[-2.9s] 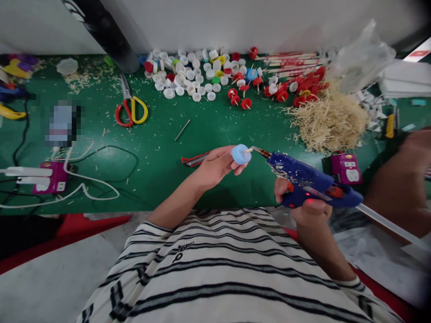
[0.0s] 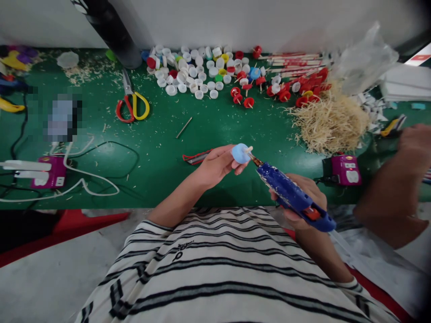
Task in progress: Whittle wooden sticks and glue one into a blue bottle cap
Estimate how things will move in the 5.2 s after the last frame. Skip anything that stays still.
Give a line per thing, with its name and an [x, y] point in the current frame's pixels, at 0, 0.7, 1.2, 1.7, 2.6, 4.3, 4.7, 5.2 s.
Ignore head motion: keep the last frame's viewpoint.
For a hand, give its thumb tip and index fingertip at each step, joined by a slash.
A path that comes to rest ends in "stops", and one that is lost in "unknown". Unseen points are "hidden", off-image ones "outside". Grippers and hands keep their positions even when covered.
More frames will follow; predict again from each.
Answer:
blue bottle cap with stick: [241, 153] [242, 154] [243, 155] [245, 158] [235, 149] [248, 150] [254, 152] [261, 133]
blue hot glue gun: [293, 194] [282, 194] [285, 195] [305, 186] [349, 166] [306, 168] stops
left hand: [244, 146]/[228, 168] [244, 147]/[231, 169] [245, 148]/[238, 167] [245, 153]/[240, 171] [237, 146]/[224, 164] [251, 154]/[245, 152] [256, 154]/[251, 151] [249, 147]/[246, 146]
right hand: [283, 215]/[275, 198] [262, 209]/[265, 191] [269, 206]/[272, 187] unknown

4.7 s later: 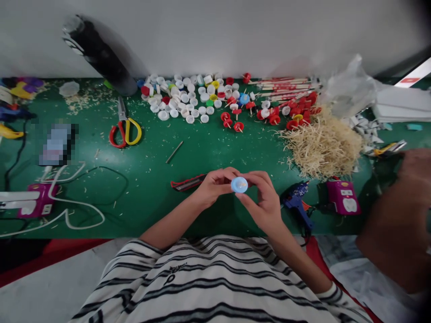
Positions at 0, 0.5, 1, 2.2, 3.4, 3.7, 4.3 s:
blue bottle cap with stick: [239, 185] [246, 165] hidden hidden [283, 85] [271, 101] [236, 161]
white bottle cap with stick: [265, 105] [265, 105] [265, 105] [265, 105] [274, 84] [260, 98] [222, 161]
left hand: [239, 189]/[236, 184] [235, 179]/[233, 174] [240, 186]/[238, 186] [240, 195]/[242, 197] [238, 190]/[239, 192] [233, 180]/[234, 181] [225, 166]/[226, 155]
right hand: [236, 192]/[238, 178] [243, 171]/[244, 159] unknown

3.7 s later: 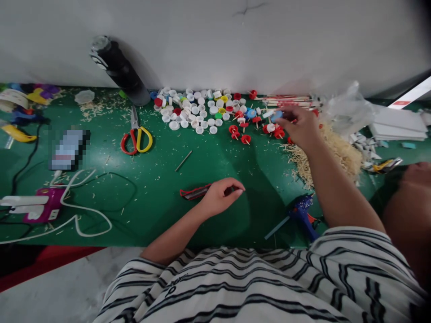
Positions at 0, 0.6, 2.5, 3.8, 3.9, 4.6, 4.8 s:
blue bottle cap with stick: [277, 117] [247, 174] hidden [303, 120] stops
white bottle cap with stick: [268, 114] [236, 173] [256, 146] [252, 150] [246, 150] [248, 148] [248, 148]
red utility knife: [199, 191] [199, 191] [199, 191] [199, 191] [199, 191] [210, 186] [210, 187]
left hand: [242, 191]/[242, 192] [238, 178]/[237, 167] [252, 150]/[251, 145] [250, 154]/[251, 148] [248, 156]/[249, 147] [205, 192]/[203, 181] [205, 190]/[204, 182]
right hand: [274, 121]/[276, 110] [245, 179]/[242, 167] unknown

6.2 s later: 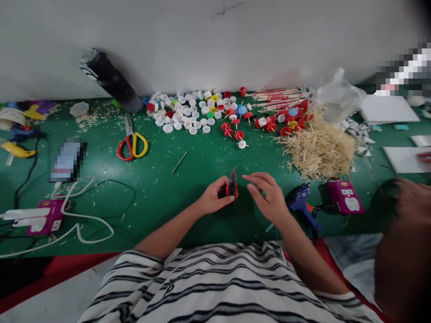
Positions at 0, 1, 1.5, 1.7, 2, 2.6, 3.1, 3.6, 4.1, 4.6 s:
red utility knife: [233, 185] [225, 185] [228, 187] [227, 186] [227, 186] [228, 186] [227, 184] [221, 180] [212, 182] [211, 184]
thin wooden stick: hidden hidden hidden hidden hidden [272, 73] [276, 67] [327, 64] [233, 181] [226, 184]
left hand: [238, 199]/[231, 191] [233, 189]/[230, 192] [236, 192]/[231, 193] [236, 191]/[231, 193] [236, 191]/[231, 193] [236, 192]/[231, 193] [236, 190]/[230, 192] [233, 186]/[228, 186] [224, 186]/[232, 173] [223, 190]/[224, 182]
right hand: [249, 184]/[241, 178] [258, 107]/[257, 106] [259, 105]/[254, 103] [258, 104]/[255, 97] [262, 84]/[260, 85] [267, 73]/[265, 76] [278, 58]/[274, 59] [309, 70]/[298, 64] [243, 202]/[229, 198] [237, 207]/[221, 202]

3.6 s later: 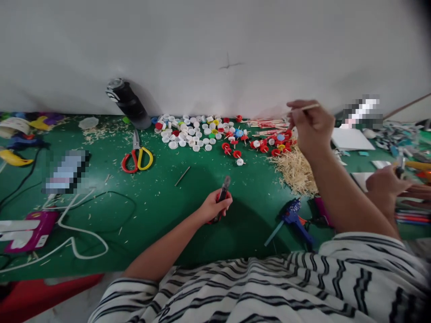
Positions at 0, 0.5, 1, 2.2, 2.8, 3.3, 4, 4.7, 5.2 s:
red utility knife: [223, 194] [214, 196] [214, 197] [228, 200] [227, 206] [249, 221] [261, 201] stops
thin wooden stick: [303, 109] [234, 195] [226, 197] [225, 197] [231, 201] [236, 205] [253, 195] stops
left hand: [235, 199]/[229, 200] [227, 198]/[233, 188] [226, 202]/[226, 195] [226, 203]/[234, 197] [216, 210]/[234, 191] [221, 209]/[241, 200] [224, 196]/[223, 189] [219, 192]/[220, 191] [218, 192]/[220, 194]
right hand: [291, 111]/[284, 106] [244, 215]/[231, 210] [237, 221]/[222, 216] [215, 214]/[225, 196] [218, 214]/[225, 202] [239, 221]/[242, 211] [251, 191]/[252, 194] [247, 194]/[249, 196] [248, 194]/[250, 197]

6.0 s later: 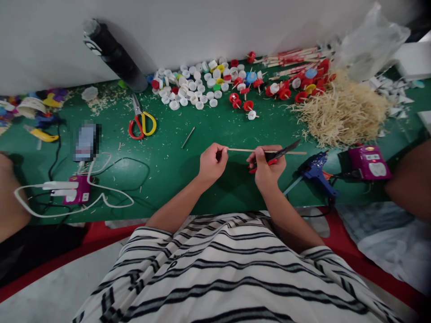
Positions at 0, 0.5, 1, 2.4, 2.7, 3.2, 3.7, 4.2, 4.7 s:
left hand: [229, 147]/[225, 154] [229, 149]/[229, 151] [230, 151]/[231, 152] [233, 155]/[232, 161] [233, 156]/[229, 164] [231, 153]/[230, 157] [234, 156]/[233, 161] [234, 155]/[230, 161] [233, 152]/[229, 158]
right hand: [258, 147]/[261, 152] [261, 146]/[263, 151] [263, 146]/[264, 150] [267, 143]/[269, 149] [265, 142]/[267, 149] [263, 143]/[266, 149] [265, 143]/[268, 149] [267, 143]/[269, 148] [268, 149]/[270, 151]

